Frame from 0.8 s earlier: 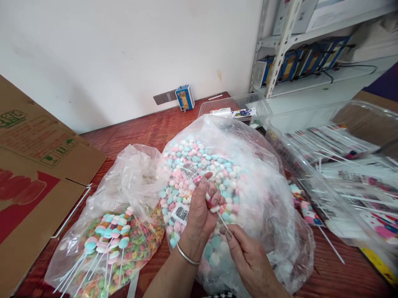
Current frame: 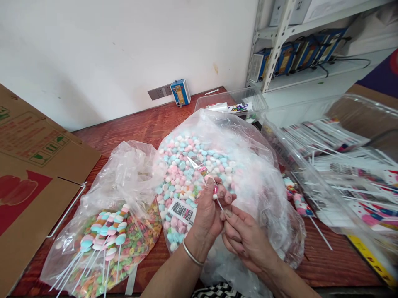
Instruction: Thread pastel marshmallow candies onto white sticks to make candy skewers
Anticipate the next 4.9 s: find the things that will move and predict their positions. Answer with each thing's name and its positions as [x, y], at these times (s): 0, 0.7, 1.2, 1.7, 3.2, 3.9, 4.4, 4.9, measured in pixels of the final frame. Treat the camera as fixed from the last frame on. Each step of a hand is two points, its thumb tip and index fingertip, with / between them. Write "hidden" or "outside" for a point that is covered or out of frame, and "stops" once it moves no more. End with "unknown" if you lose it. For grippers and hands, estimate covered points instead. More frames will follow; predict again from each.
candy skewer in printed wrapper: [213, 190] [213, 188] [210, 194] [212, 198] [225, 181] [214, 191] [218, 190] [220, 218]
left hand: [210, 178]/[220, 182] [217, 178]/[222, 175] [213, 170]/[212, 168] [199, 160]/[201, 155] [230, 193]/[225, 184] [204, 174]/[212, 172] [220, 184]/[226, 182] [224, 192]/[221, 197]
right hand: [226, 208]/[222, 218] [229, 213]/[224, 214] [225, 217]/[222, 220] [230, 223]/[227, 227] [234, 205]/[230, 205] [231, 213]/[228, 220] [231, 208]/[228, 216] [231, 235]/[229, 232]

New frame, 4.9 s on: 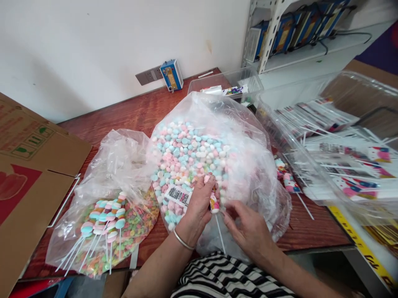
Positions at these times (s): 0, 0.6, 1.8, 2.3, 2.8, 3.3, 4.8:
left hand: [217, 174]/[215, 179] [210, 192]/[215, 187] [220, 208]/[213, 193] [219, 206]/[211, 192] [216, 204]/[208, 197] [211, 208]/[211, 205] [213, 213]/[218, 212]
right hand: [223, 213]/[222, 211] [227, 211]/[223, 212] [223, 206]/[220, 206] [221, 205]/[218, 205] [221, 204]/[220, 209] [221, 205]/[222, 212] [229, 209]/[223, 204]

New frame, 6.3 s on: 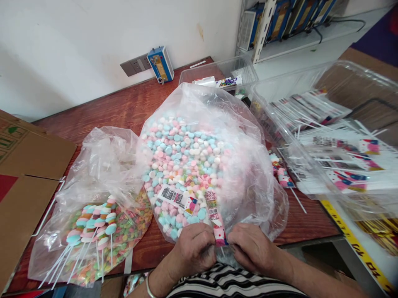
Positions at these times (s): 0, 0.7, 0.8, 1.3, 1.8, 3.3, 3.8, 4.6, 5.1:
candy skewer in printed wrapper: [217, 228] [201, 197] [202, 196] [197, 192] [204, 184] [200, 174] [198, 172] [195, 178] [190, 183]
left hand: [213, 245]/[219, 246] [202, 173]/[199, 170] [207, 177]/[204, 175] [192, 168]/[195, 167] [214, 190]/[213, 180] [198, 180]/[207, 189] [203, 181]/[194, 169] [203, 187]/[201, 185] [187, 168]/[181, 163]
right hand: [236, 242]/[229, 248] [214, 218]/[217, 231] [213, 213]/[217, 228] [213, 209]/[214, 214] [215, 191]/[210, 192] [208, 187]/[205, 181] [203, 182]/[203, 188] [205, 185]/[203, 191] [202, 205]/[203, 215]

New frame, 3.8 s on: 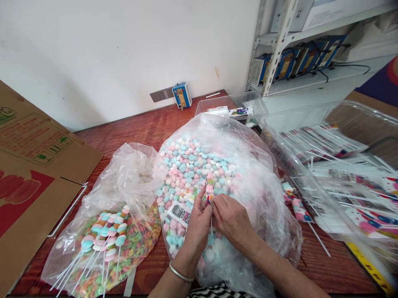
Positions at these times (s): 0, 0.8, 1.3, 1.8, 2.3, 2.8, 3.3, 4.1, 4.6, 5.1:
candy skewer in printed wrapper: [210, 192] [206, 198] [202, 202] [200, 200] [205, 192] [208, 192] [206, 192] [209, 194] [203, 203] [205, 197]
left hand: [214, 202]/[206, 189] [214, 208]/[212, 206] [201, 187]/[195, 182] [219, 201]/[217, 195] [214, 199]/[216, 197] [212, 199]/[213, 192] [209, 197]/[201, 188] [210, 202]/[207, 191] [193, 184]/[195, 179] [206, 195]/[207, 187]
right hand: [215, 202]/[214, 209] [216, 207]/[213, 213] [212, 227]/[213, 238] [217, 221]/[214, 224] [221, 209]/[218, 202] [216, 198]/[212, 201] [213, 202]/[209, 205] [218, 206]/[212, 204] [217, 211]/[212, 205] [214, 205]/[211, 205]

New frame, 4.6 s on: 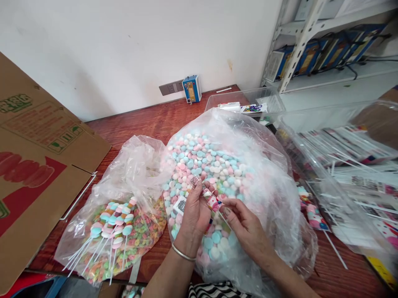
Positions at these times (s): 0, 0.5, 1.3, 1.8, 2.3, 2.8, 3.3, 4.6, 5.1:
candy skewer in printed wrapper: [211, 200] [214, 195] [213, 190] [216, 193] [205, 195] [209, 189] [213, 184] [215, 187] [216, 186]
left hand: [202, 181]/[204, 175] [215, 193]/[217, 185] [215, 196]/[209, 185] [216, 196]/[212, 188] [201, 176]/[201, 172] [221, 191]/[221, 186] [215, 190]/[214, 187] [221, 202]/[211, 187] [214, 201]/[220, 196]
right hand: [226, 210]/[220, 204] [223, 204]/[219, 204] [220, 201]/[215, 204] [218, 211]/[214, 215] [225, 212]/[218, 212] [221, 211]/[216, 219] [225, 210]/[218, 212] [227, 209]/[224, 209] [227, 209]/[224, 223]

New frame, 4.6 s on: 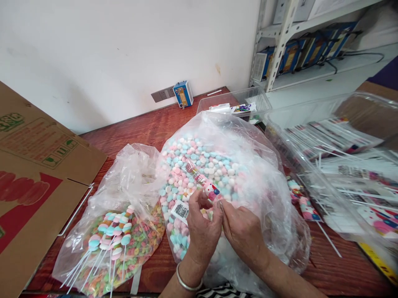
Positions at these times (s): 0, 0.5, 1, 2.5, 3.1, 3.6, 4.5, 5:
candy skewer in printed wrapper: [208, 188] [210, 187] [210, 186] [217, 197] [225, 204] [263, 235] [267, 224] [265, 219]
gold twist tie: [312, 263] [312, 263] [312, 263] [312, 263] [309, 256] [307, 251] [263, 230] [259, 228]
left hand: [214, 203]/[204, 189] [209, 202]/[213, 197] [216, 205]/[220, 203] [223, 208]/[229, 202] [233, 222]/[232, 220] [266, 259]/[258, 267] [250, 227]/[257, 231] [249, 234]/[257, 226]
right hand: [221, 209]/[219, 209] [221, 209]/[219, 223] [222, 207]/[218, 216] [225, 211]/[230, 222] [324, 266]/[314, 264] [321, 248]/[306, 237] [272, 238]/[269, 246] [263, 234]/[261, 241]

